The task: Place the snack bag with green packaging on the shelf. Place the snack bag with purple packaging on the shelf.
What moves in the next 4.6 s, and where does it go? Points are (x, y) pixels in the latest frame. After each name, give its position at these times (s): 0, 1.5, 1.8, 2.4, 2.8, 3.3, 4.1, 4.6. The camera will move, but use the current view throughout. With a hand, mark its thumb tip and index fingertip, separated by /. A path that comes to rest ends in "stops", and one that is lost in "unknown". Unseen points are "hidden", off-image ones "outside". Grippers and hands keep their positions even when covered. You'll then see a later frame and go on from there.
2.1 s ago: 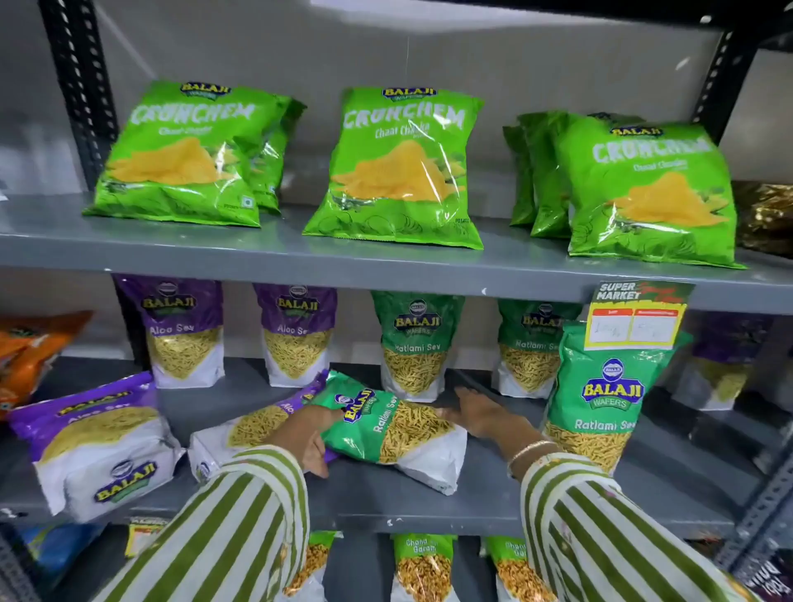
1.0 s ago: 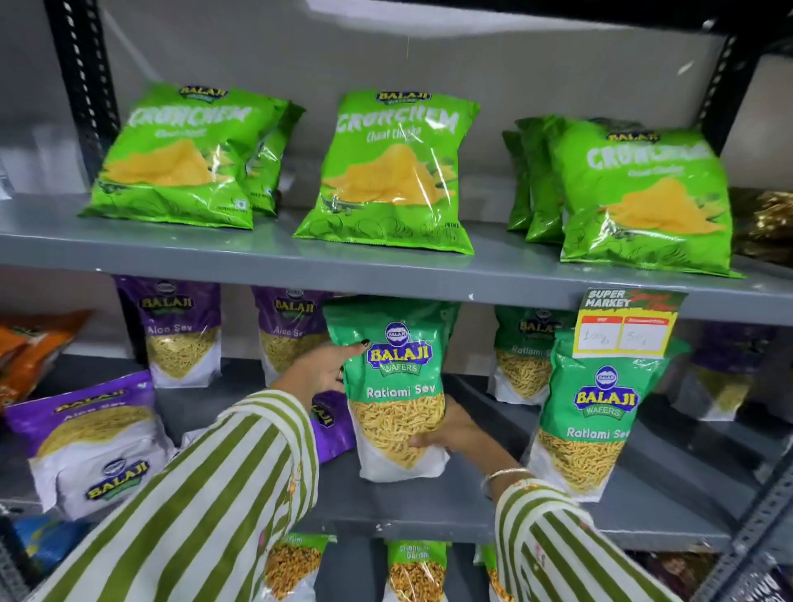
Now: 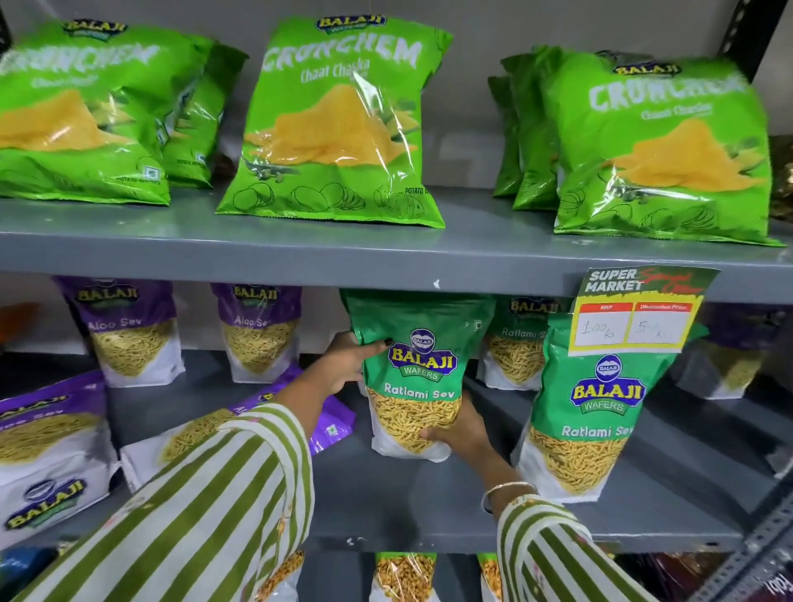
purple Balaji Aloo Sev bag: (223, 428) (159, 395) (181, 388) (264, 372) (273, 366) stops
purple Balaji Aloo Sev bag: (47, 453) (47, 453) (47, 453) (47, 453) (47, 453) (61, 454) (58, 387) (96, 374)
left hand: (389, 349)/(383, 343) (199, 454)/(207, 402) (205, 440)/(208, 386) (260, 423)/(244, 378) (182, 401)/(161, 369) outside outside (21, 415)/(34, 368)
right hand: (418, 439)/(446, 402) (229, 449)/(272, 394) (239, 441)/(279, 383) (290, 425)/(317, 378) (263, 446)/(293, 446) (54, 427)/(75, 449) outside/(76, 407) (47, 438)/(113, 381)

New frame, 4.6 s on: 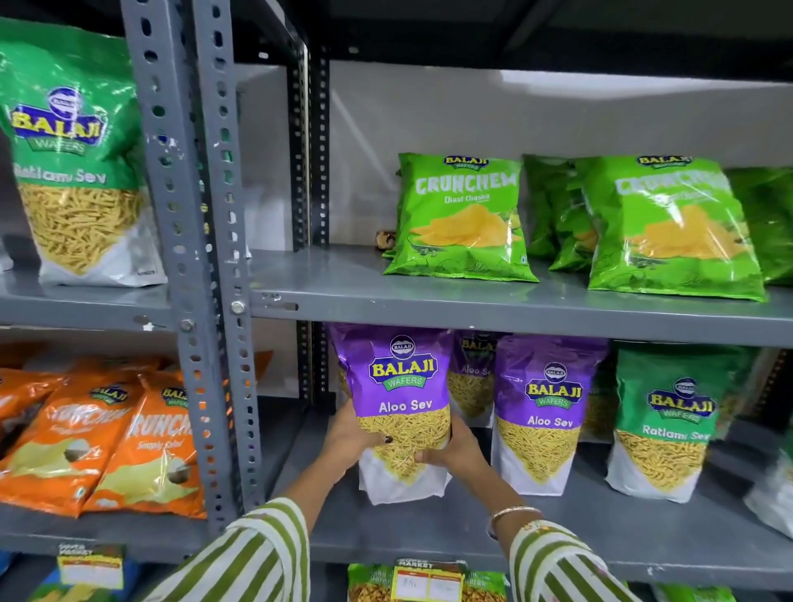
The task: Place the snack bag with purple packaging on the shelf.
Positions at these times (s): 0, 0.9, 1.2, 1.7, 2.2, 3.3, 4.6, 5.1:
purple Balaji Aloo Sev bag: (545, 413) (545, 413) (545, 413) (545, 413) (545, 413) (541, 411) (505, 431) (497, 428)
purple Balaji Aloo Sev bag: (399, 412) (399, 423) (369, 422) (368, 425) (369, 420) (342, 418) stops
left hand: (387, 444)/(377, 405) (383, 488)/(370, 454) (354, 497)/(342, 464) (351, 496)/(335, 465) (344, 503)/(334, 470) (525, 477)/(483, 436) (489, 500)/(460, 469) (481, 498)/(452, 465)
right hand: (412, 463)/(431, 418) (389, 487)/(414, 449) (387, 379)/(423, 369) (342, 340)/(348, 330) (365, 460)/(403, 427) (551, 473)/(572, 463) (517, 357)/(551, 338) (501, 491)/(520, 450)

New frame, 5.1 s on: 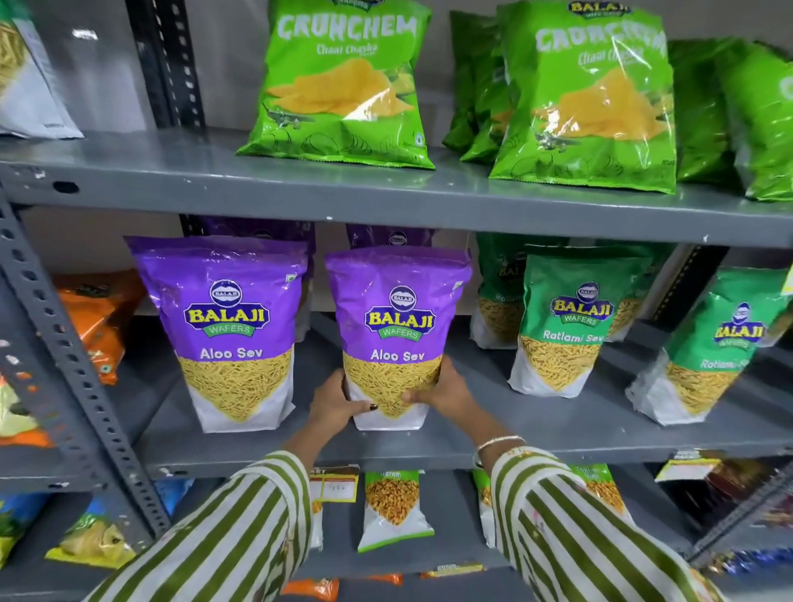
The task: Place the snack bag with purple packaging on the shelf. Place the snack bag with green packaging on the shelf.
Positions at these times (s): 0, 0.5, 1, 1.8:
green Balaji Ratlami Sev bag: (571, 321) (571, 321) (554, 327) (553, 345)
left hand: (378, 408)/(355, 378) (488, 421)/(469, 379) (545, 388)/(514, 369) (543, 405)/(506, 382)
right hand: (395, 400)/(424, 360) (565, 382)/(607, 371) (565, 383)/(569, 370) (567, 263)/(560, 260)

